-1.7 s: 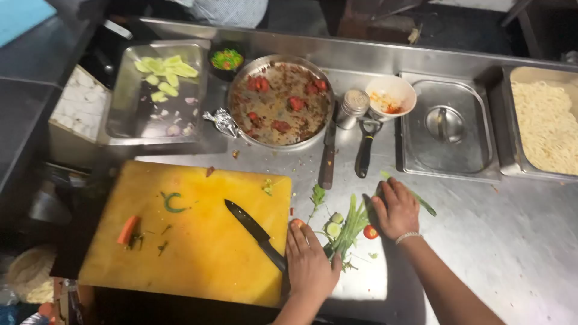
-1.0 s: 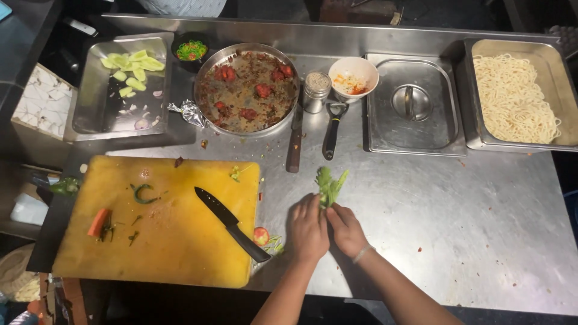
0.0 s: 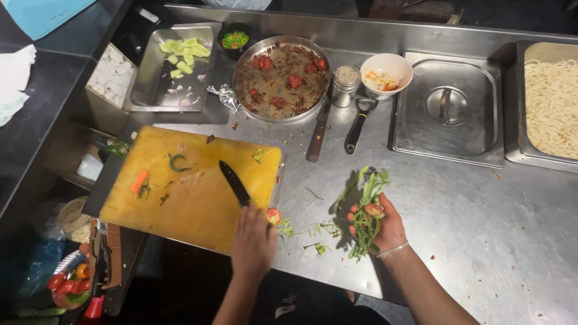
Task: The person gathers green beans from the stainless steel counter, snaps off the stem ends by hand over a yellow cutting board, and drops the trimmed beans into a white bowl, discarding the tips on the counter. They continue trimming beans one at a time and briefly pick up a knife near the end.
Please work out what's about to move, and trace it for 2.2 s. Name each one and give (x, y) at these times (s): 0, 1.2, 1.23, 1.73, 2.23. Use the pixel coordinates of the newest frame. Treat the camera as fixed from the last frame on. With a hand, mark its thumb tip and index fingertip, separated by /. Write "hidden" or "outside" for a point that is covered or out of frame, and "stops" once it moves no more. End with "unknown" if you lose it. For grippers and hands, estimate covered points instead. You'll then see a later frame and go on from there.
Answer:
black kitchen knife: (241, 194) (213, 185) stops
bunch of green vegetable scraps: (368, 215) (389, 226) (390, 226) (403, 247) (432, 294)
long pale green vegetable strip: hidden (344, 185) (344, 183) (361, 185) (379, 251)
red tomato end: (374, 210) (394, 223) (395, 223) (409, 244) (439, 290)
left hand: (274, 231)/(263, 213) (350, 232)/(317, 191) (351, 227)/(319, 188) (353, 209)/(356, 197) (370, 286)/(366, 262)
right hand: (383, 194)/(360, 201) (406, 206)/(382, 217) (407, 207)/(384, 218) (420, 227)/(393, 234) (458, 275)/(429, 277)

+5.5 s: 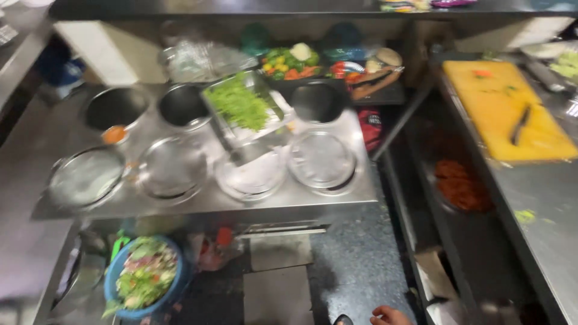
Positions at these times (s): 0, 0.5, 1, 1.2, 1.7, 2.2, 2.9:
black kitchen knife: (521, 125) (521, 125) (521, 125) (521, 125) (483, 115) (495, 87) (495, 87)
curved green pepper strip: (469, 106) (469, 106) (469, 106) (469, 106) (469, 106) (451, 120) (479, 127)
orange carrot piece: (482, 73) (482, 73) (482, 73) (482, 73) (482, 73) (439, 91) (431, 110)

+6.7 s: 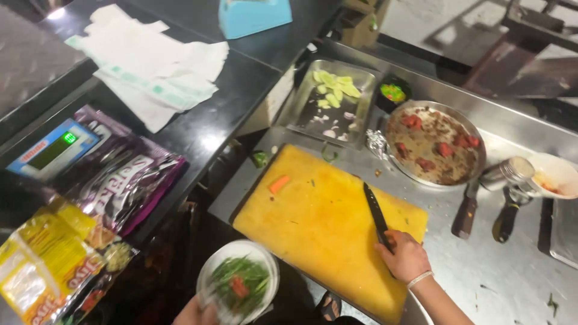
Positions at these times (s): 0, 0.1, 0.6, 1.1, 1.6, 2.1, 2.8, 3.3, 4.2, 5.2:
black kitchen knife: (379, 221) (382, 223) (393, 235) stops
white bowl of green beans: hidden (282, 249) (317, 212) (324, 216) stops
right hand: (378, 248)/(388, 234) (380, 251)/(391, 237) (357, 235)/(364, 229) (352, 221)/(353, 217) (359, 236)/(356, 237) (438, 278)/(443, 265) (336, 225)/(341, 227) (394, 243)/(409, 240) (323, 219)/(331, 217) (354, 207)/(357, 212)

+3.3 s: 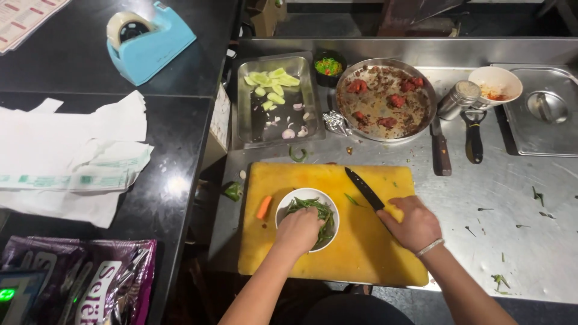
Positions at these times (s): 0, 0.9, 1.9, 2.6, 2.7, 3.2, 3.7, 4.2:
handful of green beans: hidden hidden hidden (307, 212) (289, 216) (293, 225) (297, 234) (280, 230)
left hand: (319, 222)/(311, 221) (272, 205)/(277, 213) (305, 221)/(301, 222) (309, 215)/(304, 213) (295, 217)/(295, 216) (307, 245)/(297, 244) (302, 237)/(296, 239) (295, 228)/(293, 229)
right hand: (378, 213)/(389, 203) (303, 221)/(310, 215) (327, 196)/(332, 199) (335, 201)/(334, 206) (358, 201)/(355, 206) (392, 209)/(403, 195) (319, 221)/(316, 221) (321, 208)/(318, 202)

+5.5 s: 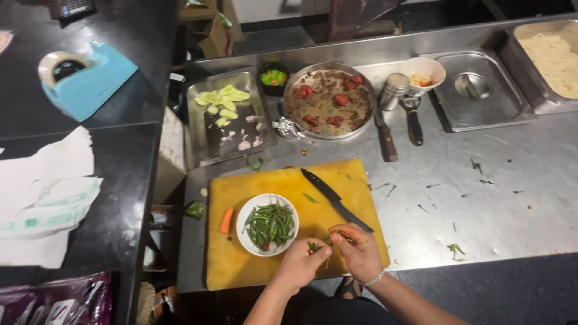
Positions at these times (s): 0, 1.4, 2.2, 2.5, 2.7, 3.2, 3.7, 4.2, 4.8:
handful of green beans: (315, 246) (393, 243) (319, 237) (290, 235) (302, 259) (284, 247) (264, 234) (255, 228) (234, 243)
left hand: (329, 249)/(330, 254) (399, 241)/(396, 241) (258, 218)/(254, 216) (287, 237)/(282, 231) (301, 254)/(298, 256) (335, 276)/(331, 273) (274, 228)/(267, 223) (268, 225)/(266, 226) (249, 235)/(242, 238)
right hand: (334, 235)/(330, 232) (391, 248)/(389, 258) (316, 233)/(316, 234) (291, 227)/(289, 229) (304, 234)/(306, 246) (260, 227)/(263, 219) (282, 213)/(281, 211) (308, 199)/(307, 206) (268, 232)/(273, 230)

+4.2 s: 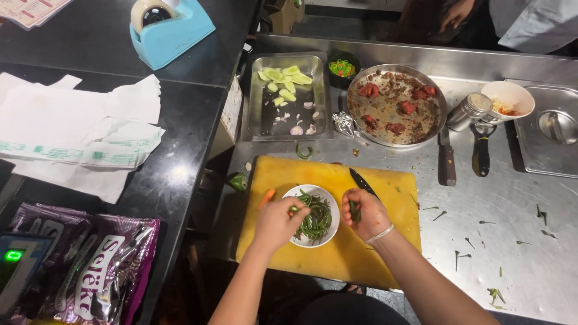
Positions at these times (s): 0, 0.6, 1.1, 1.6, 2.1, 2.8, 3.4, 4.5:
handful of green beans: (294, 210) (270, 219) (292, 205) (269, 217) (268, 226) (318, 245) (269, 240) (271, 229)
left hand: (308, 210)/(305, 211) (285, 215)/(278, 216) (307, 200)/(303, 206) (282, 212)/(270, 217) (278, 219)/(274, 223) (325, 245)/(320, 247) (283, 234)/(273, 241) (277, 221)/(282, 220)
right hand: (349, 195)/(347, 201) (302, 217)/(307, 216) (310, 212)/(307, 213) (320, 204)/(314, 206) (305, 216)/(312, 214) (330, 225)/(332, 229) (320, 208)/(324, 206) (308, 233)/(315, 228)

